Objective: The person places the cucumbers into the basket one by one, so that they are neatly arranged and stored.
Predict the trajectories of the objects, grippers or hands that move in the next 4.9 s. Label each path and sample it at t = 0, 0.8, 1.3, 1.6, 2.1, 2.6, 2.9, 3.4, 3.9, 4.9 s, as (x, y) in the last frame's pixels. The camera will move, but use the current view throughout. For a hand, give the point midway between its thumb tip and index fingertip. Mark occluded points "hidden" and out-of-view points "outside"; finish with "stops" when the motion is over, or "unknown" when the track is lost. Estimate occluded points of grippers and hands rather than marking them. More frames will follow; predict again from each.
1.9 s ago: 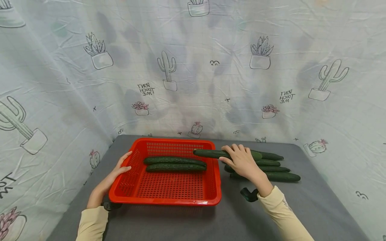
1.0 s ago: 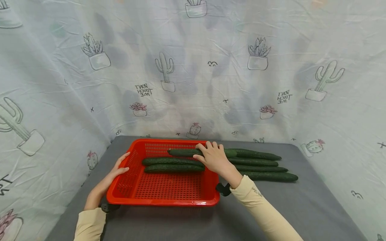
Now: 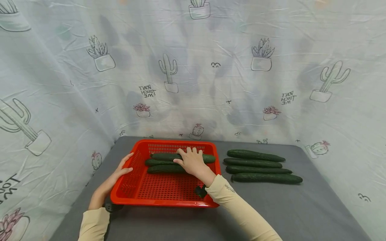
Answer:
dark green cucumber: (183, 158) (177, 168) (177, 175) stops
right hand: (173, 157) (166, 169) (172, 175) (173, 174) (171, 167) (172, 163) (175, 161) (182, 161) (194, 160) (223, 167)

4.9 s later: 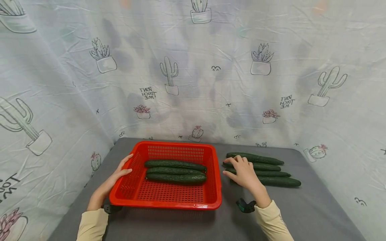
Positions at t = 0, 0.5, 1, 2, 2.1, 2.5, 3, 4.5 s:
long thick cucumber: (266, 181) (266, 181) (266, 181) (266, 181) (266, 181) (265, 181) (264, 182) (263, 168)
right hand: (222, 169) (239, 175) (254, 179) (261, 182) (261, 182) (261, 183) (259, 183) (257, 168)

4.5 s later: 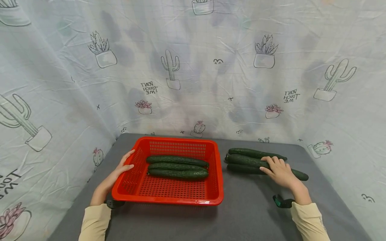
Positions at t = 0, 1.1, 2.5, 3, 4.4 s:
long thick cucumber: (267, 165) (243, 154) (200, 156) (187, 158) (175, 171)
right hand: (260, 165) (235, 155) (191, 157) (180, 159) (168, 172)

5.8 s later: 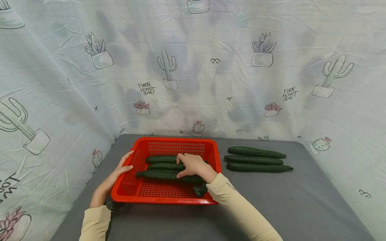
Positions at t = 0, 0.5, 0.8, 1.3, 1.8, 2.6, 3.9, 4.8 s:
right hand: (175, 172) (183, 167) (190, 163) (207, 160) (221, 158) (246, 167) (253, 170) (250, 169)

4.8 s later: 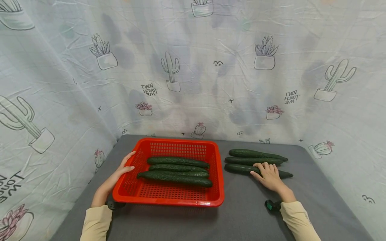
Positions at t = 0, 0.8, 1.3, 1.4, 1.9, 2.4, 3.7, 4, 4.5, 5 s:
slender dark cucumber: (259, 171) (260, 164) (260, 162) (260, 162) (255, 164) (241, 165) (200, 174) (191, 175) (179, 177) (176, 183)
right hand: (251, 171) (250, 165) (251, 161) (250, 161) (244, 162) (230, 165) (190, 174) (181, 176) (169, 178) (163, 184)

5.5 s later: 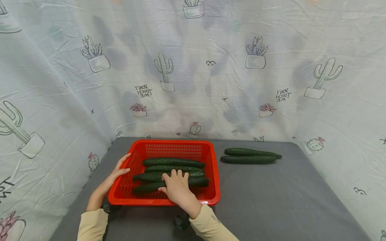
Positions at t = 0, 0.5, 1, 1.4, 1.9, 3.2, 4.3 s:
slender dark cucumber: (171, 185) (172, 191) (172, 196) stops
right hand: (158, 188) (160, 191) (162, 190) (163, 183) (171, 179) (210, 162) (238, 160)

